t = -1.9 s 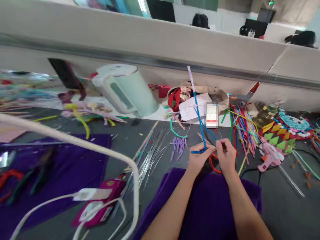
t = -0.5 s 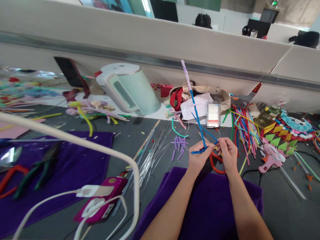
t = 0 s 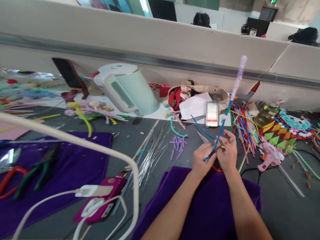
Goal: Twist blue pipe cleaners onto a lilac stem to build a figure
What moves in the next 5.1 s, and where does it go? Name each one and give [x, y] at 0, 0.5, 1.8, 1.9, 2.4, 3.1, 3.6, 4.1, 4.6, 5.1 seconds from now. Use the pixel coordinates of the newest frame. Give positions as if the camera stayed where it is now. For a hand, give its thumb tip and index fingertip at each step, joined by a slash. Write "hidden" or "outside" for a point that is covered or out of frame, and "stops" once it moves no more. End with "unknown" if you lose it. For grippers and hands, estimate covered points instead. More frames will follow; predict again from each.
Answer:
blue and lilac pipe cleaner figure: [225, 118] [251, 149] [203, 115] [201, 117] [200, 117] [199, 124] [200, 124] [201, 125] [199, 124] [198, 120]
left hand: [218, 152]/[221, 151] [221, 156]/[221, 157] [215, 145]/[215, 149] [215, 145]/[216, 149] [216, 146]/[216, 150] [215, 146]/[214, 150] [215, 146]/[214, 149] [214, 146]/[213, 148] [214, 147]/[212, 149] [214, 145]/[213, 141]
right hand: [218, 143]/[216, 138] [217, 141]/[217, 141] [219, 140]/[217, 141] [219, 140]/[218, 142] [218, 141]/[217, 143] [218, 142]/[217, 144] [218, 142]/[218, 146] [216, 143]/[217, 144] stops

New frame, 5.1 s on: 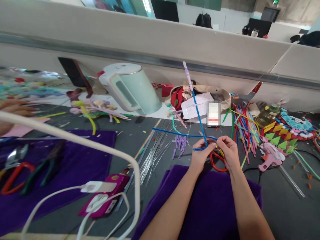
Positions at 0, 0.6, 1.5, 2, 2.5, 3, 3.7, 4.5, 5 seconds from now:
blue and lilac pipe cleaner figure: [200, 119] [205, 121] [219, 125] [222, 125] [222, 125] [224, 128] [227, 123] [221, 125] [222, 124]
left hand: [216, 144]/[214, 140] [217, 144]/[214, 138] [222, 151]/[219, 151] [222, 152]/[219, 155] [226, 152]/[221, 156] [226, 154]/[222, 158] [223, 150]/[220, 154] [224, 150]/[222, 153] [222, 148]/[220, 151]
right hand: [218, 141]/[218, 142] [218, 141]/[216, 138] [218, 143]/[214, 140] [219, 143]/[216, 140] [221, 142]/[219, 140] [227, 141]/[227, 140] [227, 139]/[221, 142] [236, 140]/[227, 147] [236, 139]/[231, 138]

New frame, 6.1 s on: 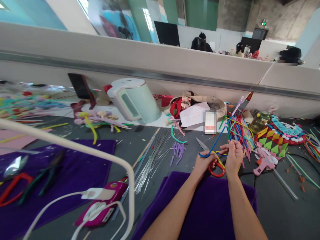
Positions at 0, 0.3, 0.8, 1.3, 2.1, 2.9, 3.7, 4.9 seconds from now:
blue and lilac pipe cleaner figure: [221, 132] [216, 130] [201, 131] [215, 124] [190, 131] [197, 130] [189, 124] [193, 124]
left hand: [218, 155]/[217, 158] [218, 155]/[217, 159] [214, 150]/[213, 153] [212, 149]/[212, 151] [207, 146]/[207, 148] [210, 148]/[208, 151] [208, 148]/[210, 150] [212, 150]/[212, 149]
right hand: [232, 142]/[229, 143] [231, 143]/[227, 144] [222, 145]/[221, 145] [215, 146]/[215, 147] [215, 145]/[214, 146] [212, 147]/[211, 147] [214, 148]/[213, 149] [223, 142]/[224, 144]

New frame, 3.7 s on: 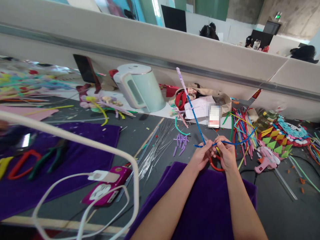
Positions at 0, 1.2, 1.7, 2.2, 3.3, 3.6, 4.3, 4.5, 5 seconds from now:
blue and lilac pipe cleaner figure: [195, 117] [198, 117] [203, 116] [205, 116] [207, 115] [208, 115] [208, 116] [208, 112] [216, 112]
left hand: [213, 142]/[214, 145] [216, 145]/[216, 144] [218, 146]/[217, 145] [217, 145]/[217, 145] [215, 144]/[214, 144] stops
right hand: [219, 142]/[218, 144] [228, 138]/[228, 140] [229, 138]/[228, 140] [226, 139]/[225, 141] [225, 140]/[223, 144] [225, 140]/[224, 142] [226, 140]/[225, 142] [226, 139]/[227, 132] [219, 142]/[219, 135]

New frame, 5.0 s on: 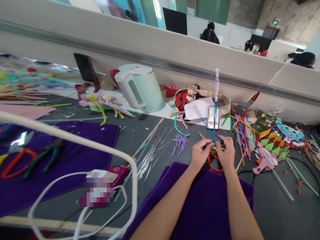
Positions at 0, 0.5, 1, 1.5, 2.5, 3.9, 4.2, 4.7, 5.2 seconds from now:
blue and lilac pipe cleaner figure: [215, 113] [221, 115] [213, 112] [215, 110] [201, 114] [199, 113] [203, 112] stops
right hand: [218, 142]/[218, 136] [224, 142]/[223, 144] [232, 139]/[231, 139] [227, 139]/[229, 141] [227, 141]/[230, 139] [227, 139]/[227, 140] [227, 139]/[225, 138] [224, 139]/[223, 139] [223, 140]/[222, 141]

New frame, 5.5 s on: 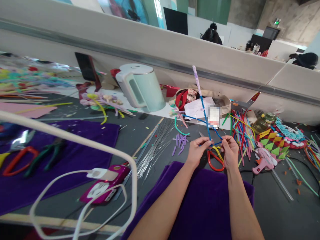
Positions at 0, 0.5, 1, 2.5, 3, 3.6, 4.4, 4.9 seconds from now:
blue and lilac pipe cleaner figure: [205, 112] [210, 111] [215, 111] [202, 113] [202, 112] [215, 112] [208, 111] [205, 112]
left hand: [212, 142]/[212, 141] [213, 142]/[212, 142] [212, 142]/[212, 142] [212, 143]/[212, 143] [213, 144]/[213, 144] [215, 146]/[216, 147] [214, 143]/[214, 144] [212, 142]/[212, 142]
right hand: [224, 139]/[224, 139] [217, 143]/[219, 135] [223, 140]/[223, 143] [227, 140]/[230, 136] [227, 140]/[230, 137] [227, 138]/[226, 138] [225, 139]/[225, 140] [225, 140]/[229, 136]

